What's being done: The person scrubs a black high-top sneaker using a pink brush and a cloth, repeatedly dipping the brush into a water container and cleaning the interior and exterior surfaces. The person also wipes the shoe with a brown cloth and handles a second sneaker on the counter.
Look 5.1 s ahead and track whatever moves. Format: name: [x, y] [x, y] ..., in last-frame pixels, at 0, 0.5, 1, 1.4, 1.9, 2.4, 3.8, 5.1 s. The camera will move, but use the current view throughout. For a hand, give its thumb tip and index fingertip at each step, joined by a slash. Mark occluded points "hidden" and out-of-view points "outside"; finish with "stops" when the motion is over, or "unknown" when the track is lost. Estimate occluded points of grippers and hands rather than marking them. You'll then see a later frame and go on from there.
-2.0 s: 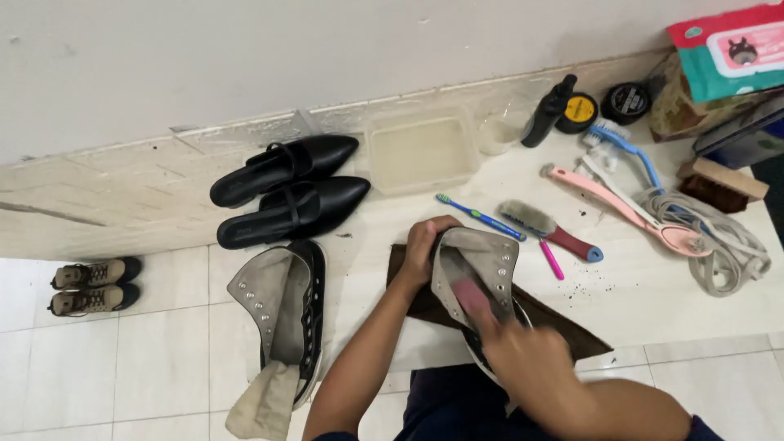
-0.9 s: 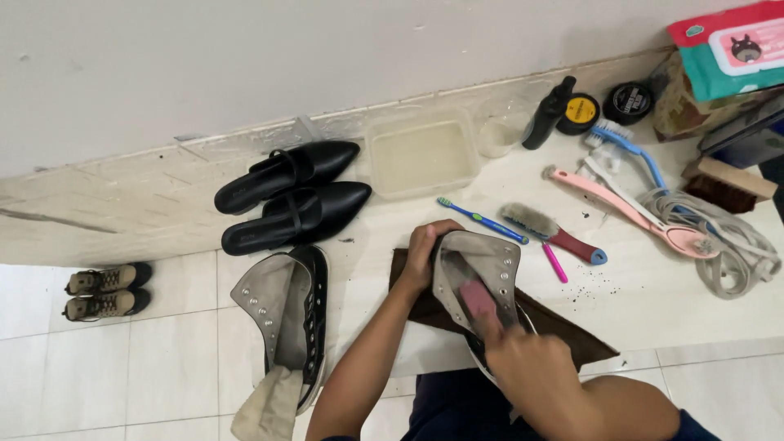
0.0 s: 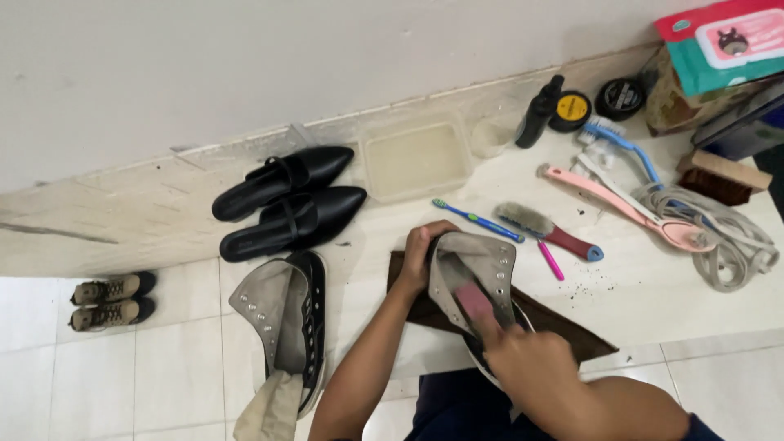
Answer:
black high-top sneaker: [474, 296] [488, 313] [495, 313] [476, 328] [462, 332] [460, 296] [472, 278] [453, 289]
pink scrubbing brush: [477, 306] [606, 234] [580, 210] [594, 218] stops
brown cloth: [545, 323] [545, 323] [545, 323] [524, 330] [671, 423] [505, 378] [492, 345] [494, 367]
left hand: [424, 228]/[463, 242] [431, 278]/[437, 266] [468, 266]/[434, 216] [416, 266]/[423, 267] [424, 247]/[417, 250] [443, 285]/[408, 250] [465, 248]/[472, 241] [459, 241]/[462, 234]
right hand: [513, 344]/[476, 296] [618, 267]/[616, 238] [604, 251]/[614, 229] [566, 370]/[583, 350] outside [494, 331]/[504, 331] [442, 291]/[448, 283] [527, 343]/[488, 335]

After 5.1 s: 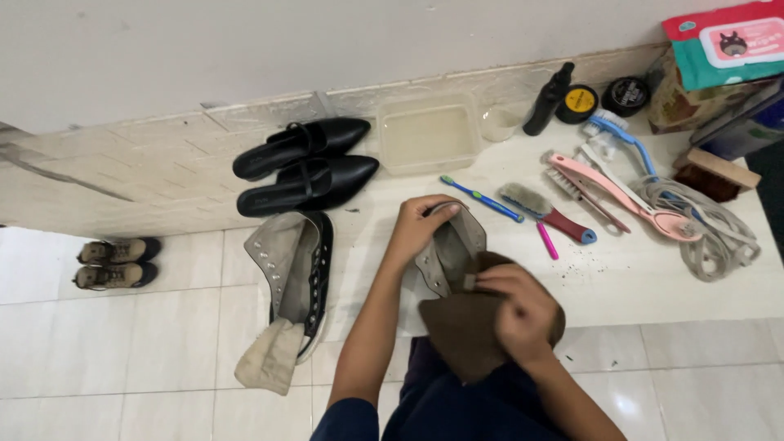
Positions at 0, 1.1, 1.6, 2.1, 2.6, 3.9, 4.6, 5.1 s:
black high-top sneaker: [448, 255] [470, 282] [470, 282] [470, 282] [470, 282] [451, 299] [508, 300] [505, 290]
brown cloth: [480, 321] [661, 415] [733, 389] [720, 390] [648, 393] [574, 315] stops
left hand: [458, 207]/[462, 202] [708, 408]/[722, 340] [665, 410]/[665, 393] [658, 356]/[649, 372] [751, 438]/[777, 435] [407, 277]/[408, 255] [484, 294]/[496, 301] [464, 272]/[470, 253]
right hand: [512, 297]/[478, 284] [724, 384]/[720, 376] unknown

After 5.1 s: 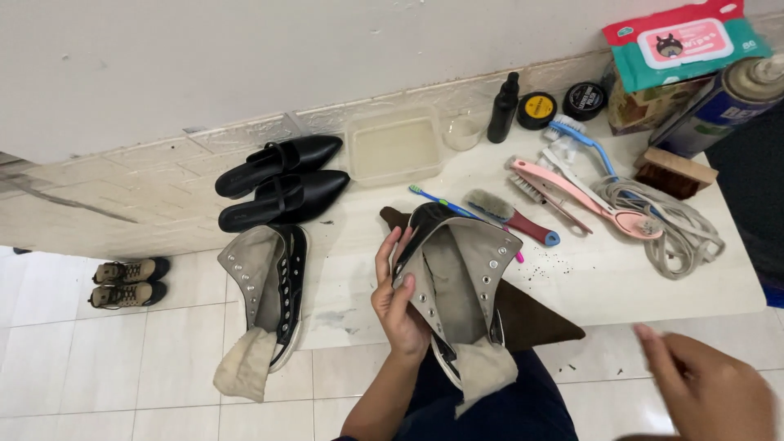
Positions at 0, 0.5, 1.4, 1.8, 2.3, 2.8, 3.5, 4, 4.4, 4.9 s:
black high-top sneaker: [456, 292] [473, 292] [477, 293] [469, 291] [462, 287] [460, 288] [459, 295] [454, 287] [454, 292] [452, 280]
left hand: [412, 274]/[418, 257] [452, 302]/[464, 310] [453, 305]/[464, 316] [440, 282]/[450, 278] [450, 294]/[446, 273] [436, 295]/[438, 272] [433, 282]/[423, 246] [420, 282]/[420, 241] [421, 287]/[421, 243] [467, 313]/[470, 328]
right hand: [637, 333]/[654, 370] [471, 296]/[472, 290] [475, 318]/[490, 299] [469, 300]/[468, 302] [454, 287]/[454, 287] [453, 291]/[453, 292] [446, 259]/[435, 248] [488, 304]/[472, 302] [452, 261]/[446, 256] [455, 232]/[454, 234]

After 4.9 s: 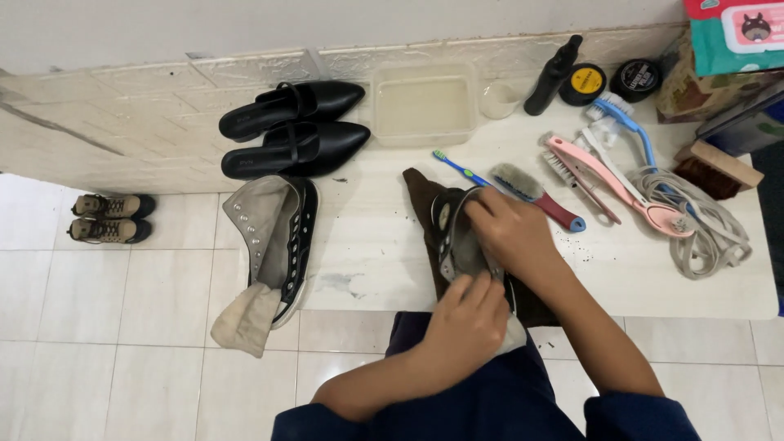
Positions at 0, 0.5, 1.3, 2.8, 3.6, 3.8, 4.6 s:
black high-top sneaker: [473, 257] [467, 260] [484, 260] [443, 247] [451, 249] [460, 250] [440, 253]
pink scrubbing brush: [581, 186] [581, 186] [581, 186] [581, 186] [581, 186] [575, 178] [452, 103]
left hand: [492, 295]/[492, 310] [488, 253]/[481, 229] [494, 273]/[495, 216] [418, 205]/[407, 186] [473, 221]/[454, 161] [508, 218]/[481, 173] [475, 204]/[482, 174]
right hand: [484, 207]/[482, 209] [491, 228]/[508, 234] [506, 211]/[517, 198] [548, 205]/[551, 192] [579, 206]/[588, 194] [591, 196]/[596, 194] [474, 107]/[466, 105]

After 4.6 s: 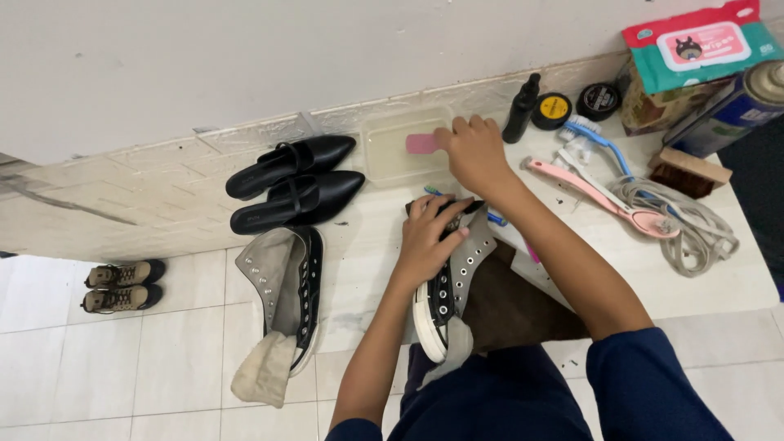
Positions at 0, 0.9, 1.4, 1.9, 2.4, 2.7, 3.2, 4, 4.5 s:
black high-top sneaker: [443, 279] [460, 274] [453, 269] [455, 266] [453, 268] [454, 269] [448, 268] [452, 263] [453, 263]
pink scrubbing brush: [435, 142] [501, 266] [497, 246] [492, 257] [534, 180] [481, 112] [468, 113] [490, 253] [508, 228]
left hand: [469, 229]/[471, 201] [455, 218]/[452, 196] [444, 210]/[444, 193] stops
right hand: [455, 143]/[448, 141] [500, 269]/[510, 260] [491, 235]/[504, 244] [501, 237]/[514, 251] [553, 167]/[567, 184] [494, 107]/[500, 111] [493, 127]/[491, 123] [478, 246]/[492, 255] [501, 222]/[513, 236]

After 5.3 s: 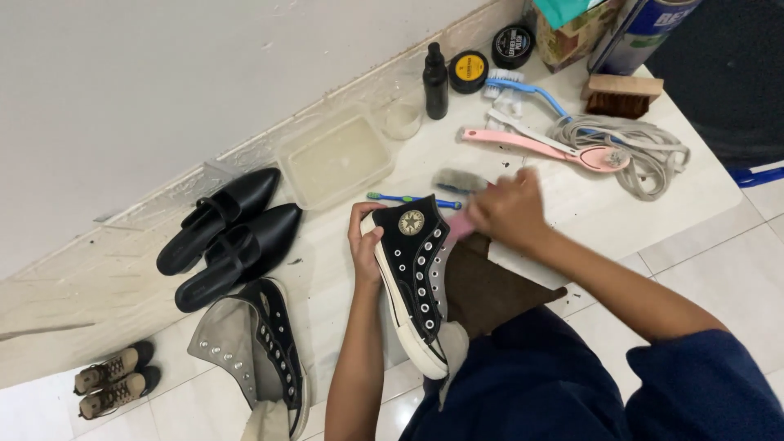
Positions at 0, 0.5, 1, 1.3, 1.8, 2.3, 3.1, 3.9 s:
pink scrubbing brush: [463, 222] [451, 241] [351, 153] [346, 147] [457, 288] [447, 306] [442, 295] [444, 295]
left hand: [381, 228]/[382, 208] [379, 228]/[382, 207] [368, 221]/[388, 206] [362, 220]/[386, 202] stops
right hand: [464, 214]/[482, 222] [447, 222]/[462, 227] [356, 142]/[364, 140] [360, 142]/[358, 134] [473, 298]/[458, 284] [455, 305]/[442, 292] [469, 304]/[442, 282] [468, 308]/[438, 284]

